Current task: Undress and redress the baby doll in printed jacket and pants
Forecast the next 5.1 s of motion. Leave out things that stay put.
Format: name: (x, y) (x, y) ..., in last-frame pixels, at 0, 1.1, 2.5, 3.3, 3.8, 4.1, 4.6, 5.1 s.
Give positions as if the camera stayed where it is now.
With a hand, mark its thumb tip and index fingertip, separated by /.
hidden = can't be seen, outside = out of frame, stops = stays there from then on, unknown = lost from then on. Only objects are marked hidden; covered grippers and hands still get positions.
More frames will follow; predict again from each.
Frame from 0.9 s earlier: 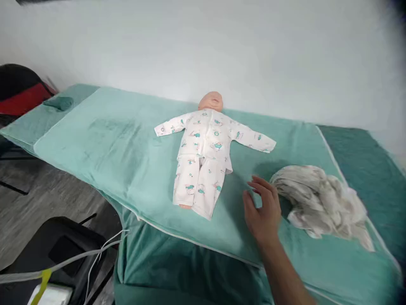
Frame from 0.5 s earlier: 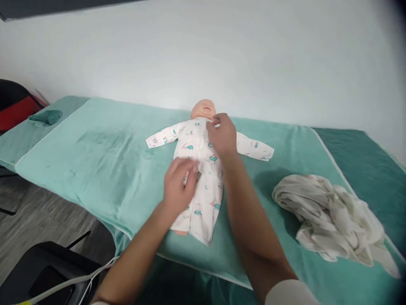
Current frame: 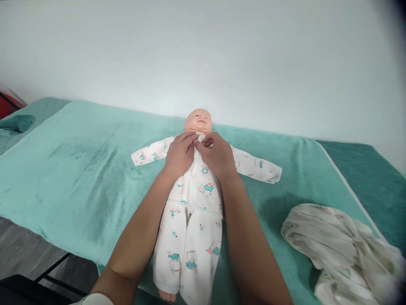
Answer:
white jacket with teal print: (198, 171) (198, 176) (195, 176) (195, 177) (194, 177) (194, 180) (193, 176) (193, 175)
left hand: (191, 143)/(202, 137) (193, 153)/(202, 153) (197, 156)/(200, 157) (197, 154)/(202, 155) (198, 163)/(199, 166) (198, 178)/(197, 178) (197, 183)/(194, 180) (199, 179)/(194, 176)
right hand: (196, 142)/(203, 145) (209, 146)/(214, 148) (201, 158)/(205, 157) (204, 158)/(207, 156) (197, 168)/(202, 164) (200, 169)/(209, 171) (198, 182)/(201, 176) (195, 177)/(202, 178)

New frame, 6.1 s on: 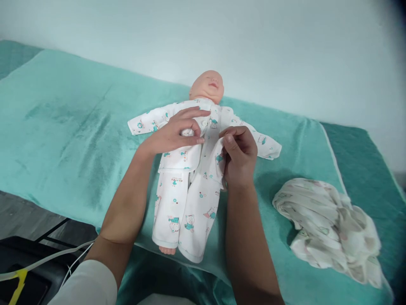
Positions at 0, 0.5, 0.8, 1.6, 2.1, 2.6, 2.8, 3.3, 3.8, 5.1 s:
white jacket with teal print: (197, 142) (229, 141) (229, 132) (166, 127) (226, 127) (226, 127) (224, 127) (222, 132) (236, 131) (230, 128)
left hand: (206, 142)/(197, 142) (208, 130)/(205, 123) (199, 128)/(202, 128) (151, 111)/(151, 104) (172, 112)/(173, 103) (166, 113)/(170, 105) (157, 112)/(163, 107) (167, 121)/(176, 106) (165, 122)/(169, 107) (165, 123)/(165, 105)

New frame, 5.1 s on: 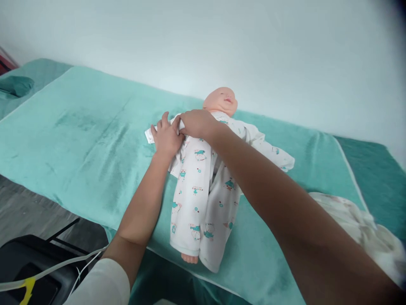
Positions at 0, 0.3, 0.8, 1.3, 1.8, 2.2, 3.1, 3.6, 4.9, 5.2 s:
baby doll: (209, 154) (214, 154) (226, 155) (231, 156) (219, 157) (219, 157) (214, 153) (214, 153) (202, 145) (201, 146)
white jacket with teal print: (244, 140) (180, 157) (189, 156) (189, 156) (182, 158) (182, 157) (251, 164) (256, 161) (254, 164) (253, 163)
left hand: (180, 133)/(181, 116) (180, 135)/(181, 116) (178, 135)/(179, 121) (172, 131)/(171, 125) (182, 133)/(186, 119) (182, 132)/(184, 121) (170, 130)/(173, 117) (181, 131)/(191, 114) (235, 125)/(239, 122) (233, 122)/(238, 117)
right hand: (183, 131)/(183, 125) (188, 129)/(182, 122) (207, 123)/(199, 118) (213, 122)/(203, 115) (192, 127)/(188, 123) (248, 129)/(243, 118) (252, 146)/(249, 131) (261, 142)/(259, 137) (270, 146)/(267, 142) (273, 147)/(272, 141)

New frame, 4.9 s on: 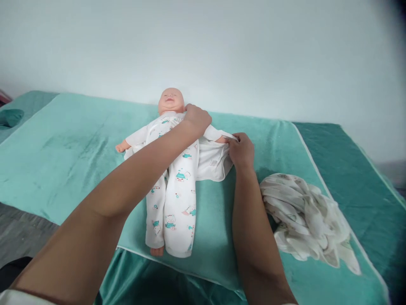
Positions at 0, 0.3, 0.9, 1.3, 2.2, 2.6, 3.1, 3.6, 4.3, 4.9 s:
baby doll: (173, 148) (169, 149) (173, 153) (163, 157) stops
white pants with teal print: (173, 188) (173, 188) (173, 188) (165, 190) (166, 202) (168, 204) (170, 201) (169, 210) stops
left hand: (196, 128)/(202, 124) (190, 125)/(197, 120) (189, 130)/(192, 126) (172, 132)/(167, 130) (165, 143)/(161, 154) (159, 173)/(152, 168) (155, 165)/(152, 168) (159, 190)/(150, 185) (159, 205)/(150, 203) (167, 246)/(157, 203)
right hand: (232, 141)/(230, 138) (235, 141)/(234, 136) (237, 136)/(240, 126) (186, 143)/(186, 133) (183, 154)/(197, 160) (187, 178)/(195, 171) (190, 170)/(196, 173) (181, 190)/(192, 187) (180, 207)/(192, 209) (173, 239)/(186, 212)

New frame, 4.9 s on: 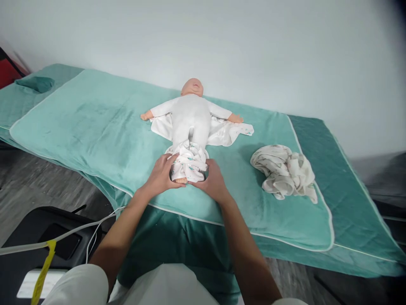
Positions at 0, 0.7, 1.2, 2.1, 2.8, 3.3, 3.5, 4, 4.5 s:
baby doll: (191, 119) (191, 119) (191, 119) (191, 119) (189, 119) (184, 114) (162, 104) (130, 97) (130, 97)
white jacket with teal print: (221, 131) (221, 131) (221, 131) (221, 131) (221, 131) (221, 131) (221, 131) (221, 131) (197, 130)
white pants with teal print: (189, 163) (188, 186) (181, 152) (153, 156) (147, 151) (147, 151) (147, 151) (147, 151) (155, 156)
left hand: (184, 187)/(179, 154) (172, 191)/(180, 182) (165, 142)/(156, 133) (134, 106)/(114, 108) (182, 132)/(179, 129) (180, 110)/(181, 113) (154, 99)/(159, 106) (118, 103)/(115, 101) (153, 147)/(145, 140)
right hand: (189, 181)/(201, 163) (206, 189)/(209, 185) (199, 121)/(220, 115) (165, 112)/(193, 113) (186, 102)/(190, 92) (188, 88)/(197, 90) (171, 82)/(181, 84) (151, 82)/(156, 78) (197, 121)/(201, 121)

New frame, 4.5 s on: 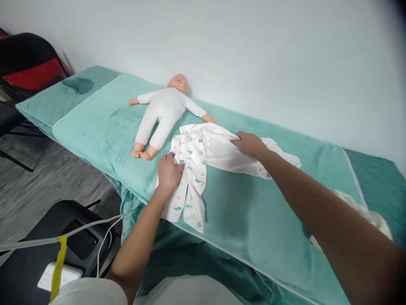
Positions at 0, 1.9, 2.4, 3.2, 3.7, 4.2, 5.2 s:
white jacket with teal print: (233, 152) (139, 189) (34, 250) (84, 259) stops
white pants with teal print: (188, 178) (126, 190) (26, 256) (82, 262) stops
cream jacket with faint print: (362, 216) (362, 216) (362, 216) (362, 216) (404, 248) outside outside
left hand: (181, 163)/(173, 154) (132, 190)/(124, 185) (42, 260)/(18, 258) (156, 217)/(153, 202) (231, 202)/(239, 196) (235, 199)/(243, 196) (262, 211)/(269, 201)
right hand: (231, 140)/(235, 141) (200, 196)/(196, 187) (201, 199)/(196, 193) (297, 226)/(297, 214) (355, 217)/(357, 210) outside unknown

